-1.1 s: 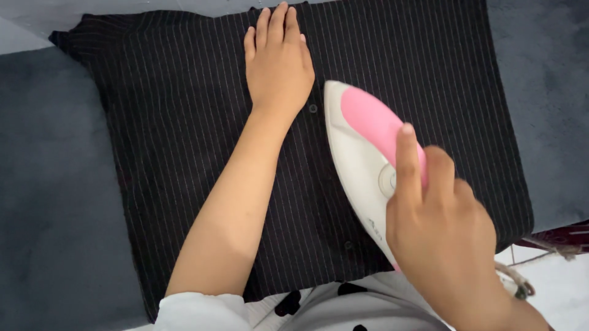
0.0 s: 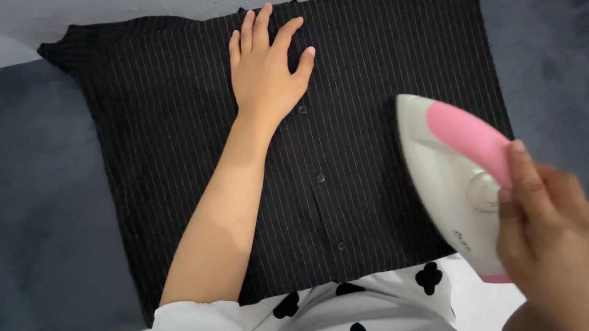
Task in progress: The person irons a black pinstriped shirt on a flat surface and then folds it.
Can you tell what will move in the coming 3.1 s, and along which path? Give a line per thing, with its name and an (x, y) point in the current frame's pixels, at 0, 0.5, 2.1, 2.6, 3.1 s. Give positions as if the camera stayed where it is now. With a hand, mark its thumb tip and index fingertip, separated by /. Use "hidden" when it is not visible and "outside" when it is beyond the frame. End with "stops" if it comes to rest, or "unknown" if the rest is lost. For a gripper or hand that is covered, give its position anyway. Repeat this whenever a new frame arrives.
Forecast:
white and pink iron: (469, 184) (530, 181) hidden hidden (380, 56)
left hand: (309, 51)/(297, 19) (311, 49)/(300, 17) (311, 38)/(298, 4) (291, 33)/outside (291, 32)/outside
right hand: (506, 190)/(514, 149) (556, 195)/(569, 167) unknown

